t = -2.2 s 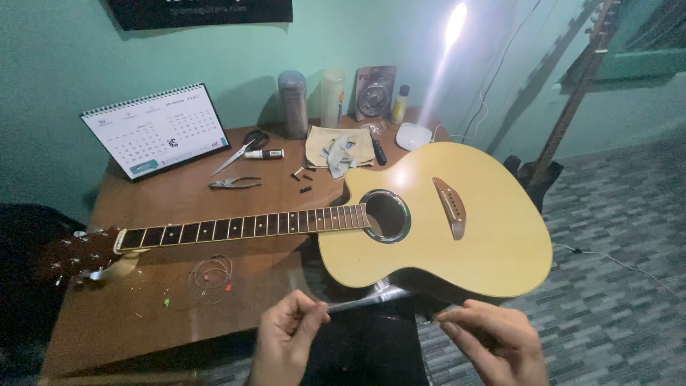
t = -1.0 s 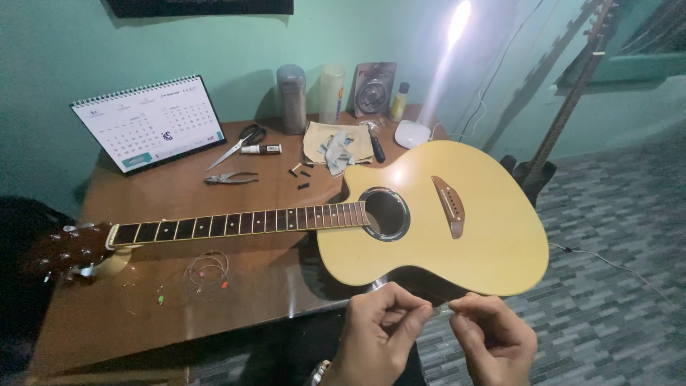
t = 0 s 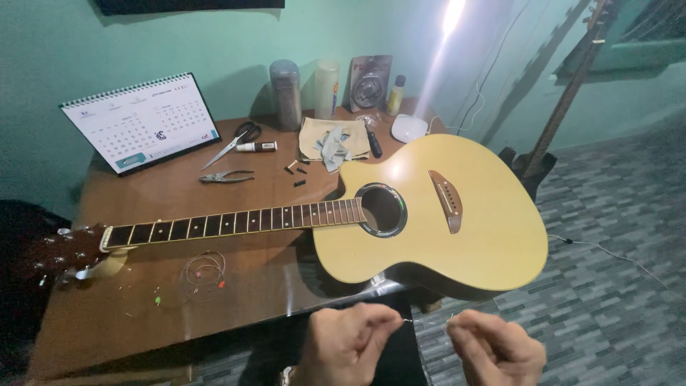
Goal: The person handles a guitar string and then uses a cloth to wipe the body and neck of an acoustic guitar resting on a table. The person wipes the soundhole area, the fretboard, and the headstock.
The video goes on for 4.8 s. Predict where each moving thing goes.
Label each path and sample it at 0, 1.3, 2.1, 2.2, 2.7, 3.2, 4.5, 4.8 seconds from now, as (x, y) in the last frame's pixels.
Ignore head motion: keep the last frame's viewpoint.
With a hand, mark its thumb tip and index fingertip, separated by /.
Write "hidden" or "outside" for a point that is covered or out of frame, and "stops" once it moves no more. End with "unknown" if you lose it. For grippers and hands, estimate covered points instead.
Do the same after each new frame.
thin metal guitar string with red tag: (420, 320) (400, 307) (421, 306) (426, 310) (415, 320) (395, 303) (386, 305) (373, 299)
left hand: (401, 323)/(397, 320) (365, 308)/(366, 315) (356, 323)/(354, 280) (417, 341)/(418, 287) (414, 294)/(416, 307) (374, 268)/(384, 271) (360, 277)/(380, 283) (354, 280)/(373, 294)
right hand: (448, 327)/(452, 320) (438, 315)/(438, 309) (458, 313)/(462, 305) (441, 315)/(448, 310) (427, 290)/(427, 292) (402, 327)/(397, 288) (401, 307)/(399, 293) (370, 304)/(382, 297)

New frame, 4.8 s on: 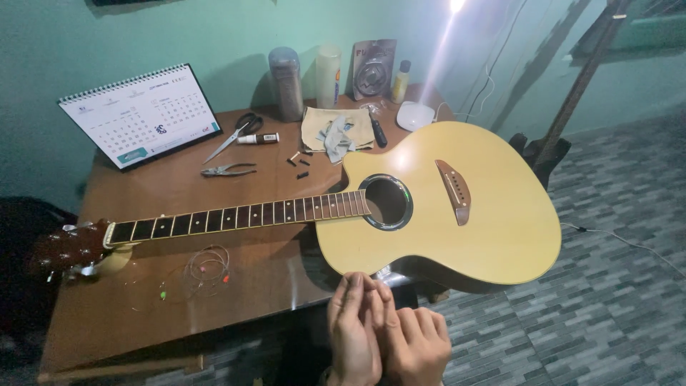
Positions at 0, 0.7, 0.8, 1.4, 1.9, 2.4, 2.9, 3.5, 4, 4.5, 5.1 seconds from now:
thin metal guitar string with red tag: (375, 295) (398, 276) (402, 277) (397, 286) (400, 284) (408, 281) (409, 287) (407, 287) (403, 288) (399, 296) (411, 309)
left hand: (356, 275)/(375, 289) (391, 267)/(389, 296) (389, 268)/(386, 295) (393, 273)/(398, 293) (390, 264)/(390, 287) (395, 264)/(399, 286) (404, 267)/(408, 291) (393, 264)/(401, 288) (382, 262)/(394, 279) (397, 279)/(388, 303) (406, 295)/(406, 297)
right hand: (372, 301)/(384, 294) (412, 261)/(407, 275) (424, 258)/(420, 266) (399, 285)/(392, 276) (413, 263)/(407, 279) (428, 275)/(423, 267) (413, 270)/(411, 278) (424, 262)/(417, 262) (439, 272)/(432, 283) (391, 314)/(393, 264) (425, 299)/(430, 315)

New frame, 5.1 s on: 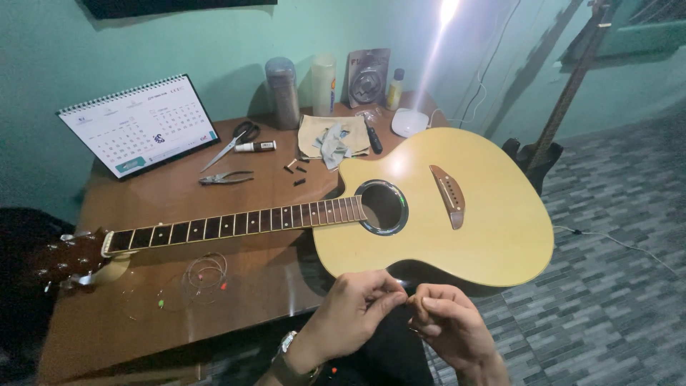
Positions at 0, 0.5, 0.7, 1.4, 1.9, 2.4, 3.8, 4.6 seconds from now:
thin metal guitar string with red tag: (409, 311) (407, 299) (404, 299) (391, 300) (400, 301) (403, 301) (401, 312) (400, 308)
left hand: (404, 297)/(404, 299) (399, 285)/(404, 301) (397, 285)/(405, 299) (387, 278)/(390, 289) (394, 294)/(397, 309) (398, 287)/(404, 297) (405, 304)/(409, 291) (403, 289)/(409, 286)
right hand: (423, 301)/(428, 317) (410, 297)/(420, 274) (412, 293)/(411, 277) (399, 303)/(402, 293) (406, 290)/(400, 291) (409, 304)/(409, 285) (414, 306)/(414, 306) (397, 313)/(412, 281)

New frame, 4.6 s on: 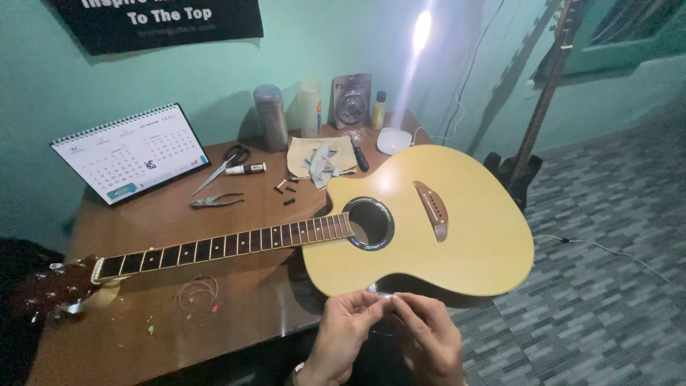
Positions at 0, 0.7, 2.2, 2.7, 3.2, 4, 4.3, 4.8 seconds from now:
thin metal guitar string with red tag: (386, 322) (394, 321) (386, 304) (396, 319) (395, 307) (393, 313) (400, 305) (403, 303)
left hand: (388, 302)/(395, 299) (382, 300)/(384, 305) (378, 280)/(383, 279) (389, 305)/(378, 250) (382, 316)/(374, 275) (391, 310)/(376, 305) (378, 305)/(378, 280) (369, 294)/(376, 323)
right hand: (383, 326)/(395, 294) (412, 321)/(407, 319) (379, 332)/(383, 283) (412, 317)/(393, 309) (427, 291)/(417, 302) (402, 318)/(399, 302) (444, 303)/(431, 284) (436, 290)/(428, 278)

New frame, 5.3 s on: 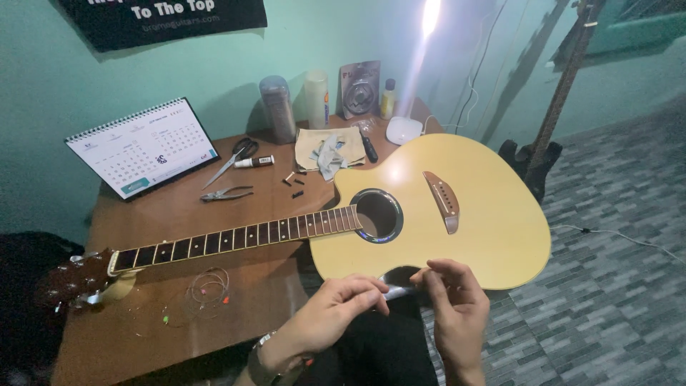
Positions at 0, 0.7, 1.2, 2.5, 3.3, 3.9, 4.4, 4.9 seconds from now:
thin metal guitar string with red tag: (408, 289) (357, 301) (365, 312) (374, 310) (369, 305) (357, 307) (369, 306) (374, 310)
left hand: (377, 294)/(387, 312) (328, 248)/(339, 266) (313, 254)/(325, 277) (334, 271)/(333, 292) (333, 275)/(331, 303) (326, 268)/(322, 296) (342, 284)/(330, 310) (349, 292)/(336, 317)
right hand: (427, 276)/(427, 266) (377, 323)/(368, 320) (412, 286)/(407, 294) (376, 319)/(416, 296) (387, 274)/(383, 285) (367, 319)/(359, 281) (398, 281)/(393, 296) (404, 281)/(396, 289)

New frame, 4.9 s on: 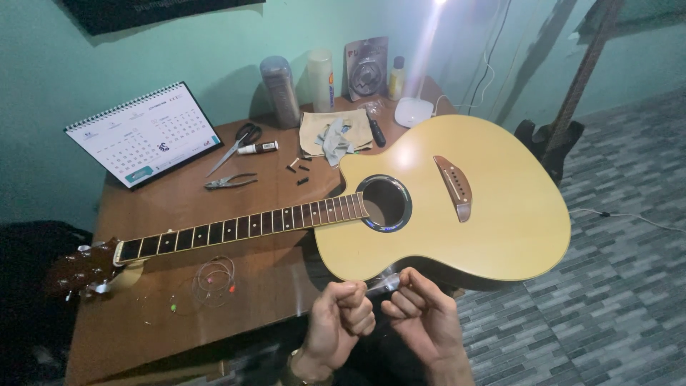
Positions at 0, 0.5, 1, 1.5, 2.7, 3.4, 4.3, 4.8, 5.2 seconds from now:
thin metal guitar string with red tag: (381, 303) (381, 313) (382, 314) (388, 314) (391, 311) (399, 318) (390, 295) (390, 297) (398, 310)
left hand: (354, 285)/(341, 310) (370, 293)/(349, 315) (378, 298)/(360, 320) (382, 294)/(389, 306) (382, 312)/(379, 316) (386, 335)/(376, 347) (383, 294)/(385, 291) (387, 298)/(388, 297) (393, 313)/(392, 313)
right hand: (412, 273)/(404, 281) (387, 292)/(378, 279) (389, 302)/(395, 312) (407, 289)/(398, 287) (407, 305)/(411, 313) (397, 306)/(403, 314) (398, 289)/(396, 287) (393, 290)/(392, 297) (401, 295)/(407, 307)

